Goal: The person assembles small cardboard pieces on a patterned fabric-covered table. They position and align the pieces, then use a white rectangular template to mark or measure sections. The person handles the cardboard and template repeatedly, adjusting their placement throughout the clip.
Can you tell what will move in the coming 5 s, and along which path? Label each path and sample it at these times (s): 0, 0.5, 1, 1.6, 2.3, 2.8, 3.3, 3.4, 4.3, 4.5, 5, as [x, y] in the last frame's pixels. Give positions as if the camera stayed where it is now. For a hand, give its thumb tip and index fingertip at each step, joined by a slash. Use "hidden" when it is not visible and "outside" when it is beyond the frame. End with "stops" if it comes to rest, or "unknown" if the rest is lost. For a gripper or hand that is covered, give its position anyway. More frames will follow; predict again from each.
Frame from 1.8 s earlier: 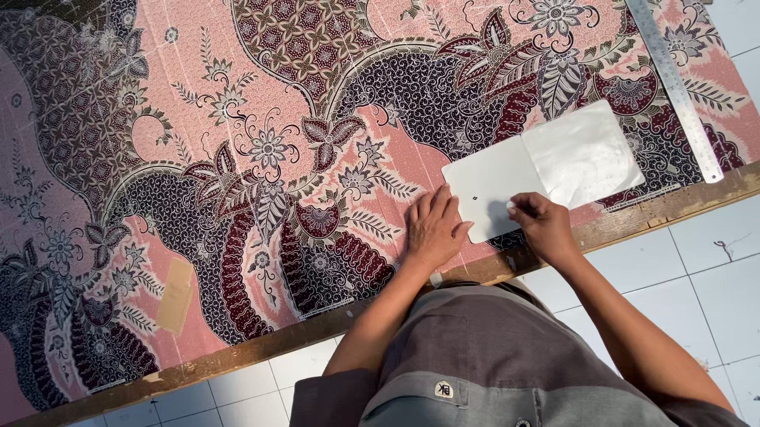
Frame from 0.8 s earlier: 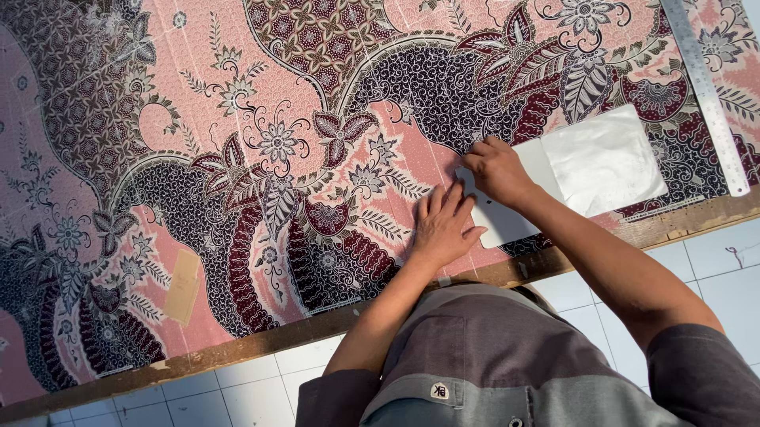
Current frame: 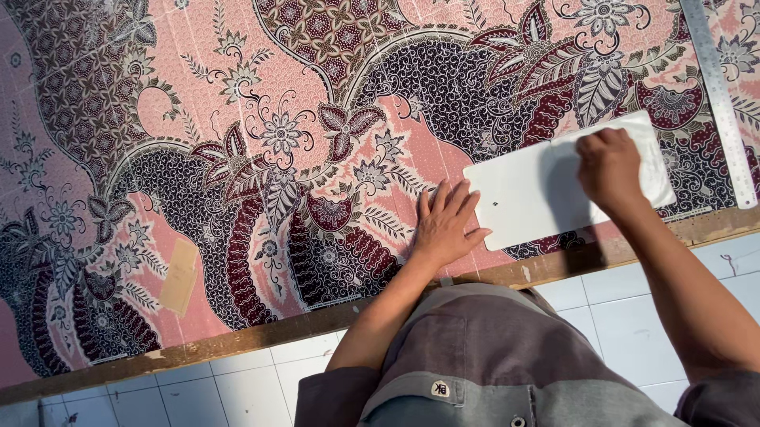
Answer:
white folded card template: [569, 179] [571, 175] [571, 170] [573, 167] [562, 170] [558, 170] [552, 173] [554, 173] stops
small white marking chalk: hidden [602, 181] [554, 195] [617, 174] [643, 161] [640, 160] [647, 161] [649, 161] [657, 167] stops
left hand: [488, 232]/[475, 192] [490, 227]/[475, 189] [479, 215]/[472, 189] [447, 163]/[449, 147] [479, 212]/[467, 182] stops
right hand: [589, 152]/[582, 154] [604, 185]/[607, 183] [554, 196]/[559, 194] [601, 168]/[603, 167] [649, 163]/[650, 167] [643, 163]/[646, 165] [644, 163]/[648, 166] [647, 163]/[651, 164] [657, 166]/[665, 169] stops

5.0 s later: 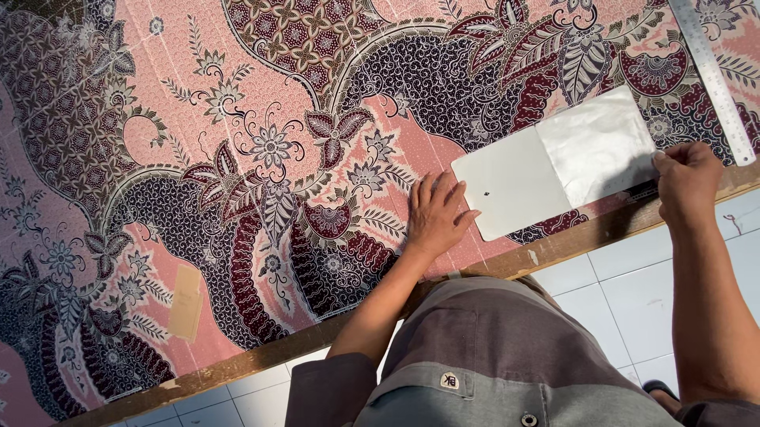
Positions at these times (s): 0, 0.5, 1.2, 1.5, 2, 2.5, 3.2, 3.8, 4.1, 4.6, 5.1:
white folded card template: [556, 163] [561, 159] [563, 152] [556, 156] [473, 187] [382, 219] [403, 214] [411, 222] [439, 223] [488, 202] [497, 174]
small white marking chalk: [658, 154] [590, 169] hidden hidden hidden hidden [464, 255] [503, 232] [543, 196] [563, 205] hidden
left hand: [477, 214]/[461, 185] [481, 214]/[464, 186] [474, 210]/[467, 202] [466, 209]/[460, 199] [375, 202]/[386, 193] [293, 241]/[302, 235] [340, 259]/[332, 229] [351, 260]/[344, 232] [410, 241]/[403, 216] [433, 231]/[431, 213] [425, 240]/[425, 217]
right hand: [656, 155]/[663, 157] [575, 163]/[575, 159] [462, 162]/[464, 158] [460, 148]/[461, 144] [381, 212]/[384, 209] [326, 301]/[328, 297] [465, 258]/[468, 251] [503, 233]/[509, 232] [546, 199]/[548, 198] [567, 207]/[563, 201] [461, 263]/[452, 251]

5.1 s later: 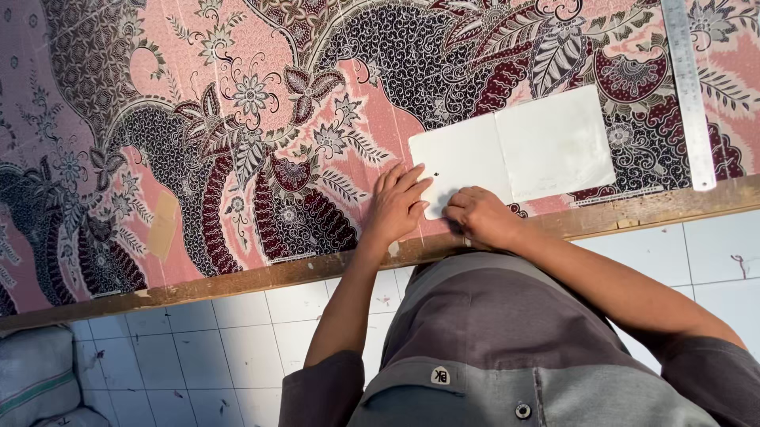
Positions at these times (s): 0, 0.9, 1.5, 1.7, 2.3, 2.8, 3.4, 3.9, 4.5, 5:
white folded card template: [509, 151] [462, 168] [468, 164] [519, 159] [551, 147] [534, 147] [521, 159] [517, 164] [515, 165] [525, 174]
small white marking chalk: hidden hidden hidden [628, 179] [668, 163] [643, 159] hidden hidden hidden [665, 217]
left hand: [425, 204]/[430, 181] [388, 227]/[403, 202] [399, 223]/[405, 194] [438, 216]/[433, 178] [471, 210]/[463, 175] [456, 212]/[449, 177] [570, 167]/[579, 137] [585, 163]/[580, 134] [589, 163]/[582, 122] [513, 172]/[501, 131]
right hand: [457, 231]/[449, 217] [441, 237]/[443, 232] [597, 178]/[600, 174] [630, 180]/[636, 177] [668, 162]/[671, 163] [643, 161]/[648, 160] [616, 123]/[620, 118] [594, 117]/[598, 106] [650, 217]/[640, 209] [664, 217]/[659, 219]

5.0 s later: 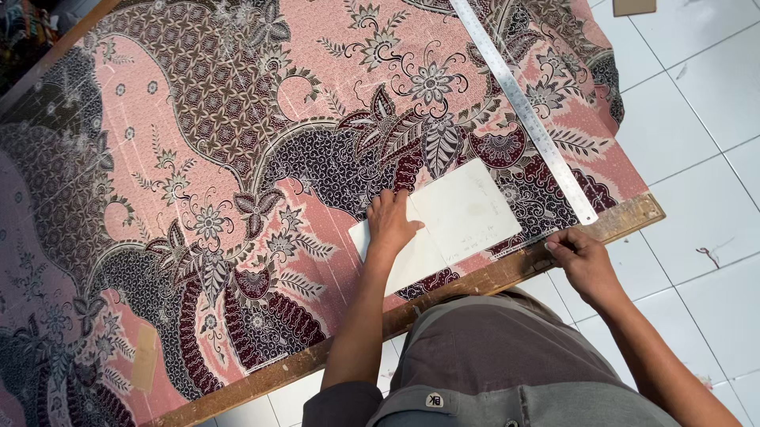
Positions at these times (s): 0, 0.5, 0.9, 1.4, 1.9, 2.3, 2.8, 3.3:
white folded card template: [433, 227] [441, 225] [408, 222] [389, 230] [416, 223] [425, 224] [425, 225] [394, 230]
long metal ruler: [520, 104] [520, 104] [520, 104] [520, 104] [622, 29] [620, 29] [635, 31] [526, 46]
left hand: [422, 226]/[404, 194] [421, 211]/[413, 197] [378, 216]/[377, 208] [353, 223]/[350, 215] [378, 221]/[375, 211] [386, 221]/[383, 211] [384, 223]/[381, 213] [360, 246]/[355, 239]
right hand: [550, 245]/[548, 247] [564, 231]/[564, 224] [583, 194]/[600, 190] [597, 197]/[606, 197] [624, 191]/[635, 189] [635, 180]/[649, 183] [641, 169]/[653, 176] [536, 205]/[547, 209]

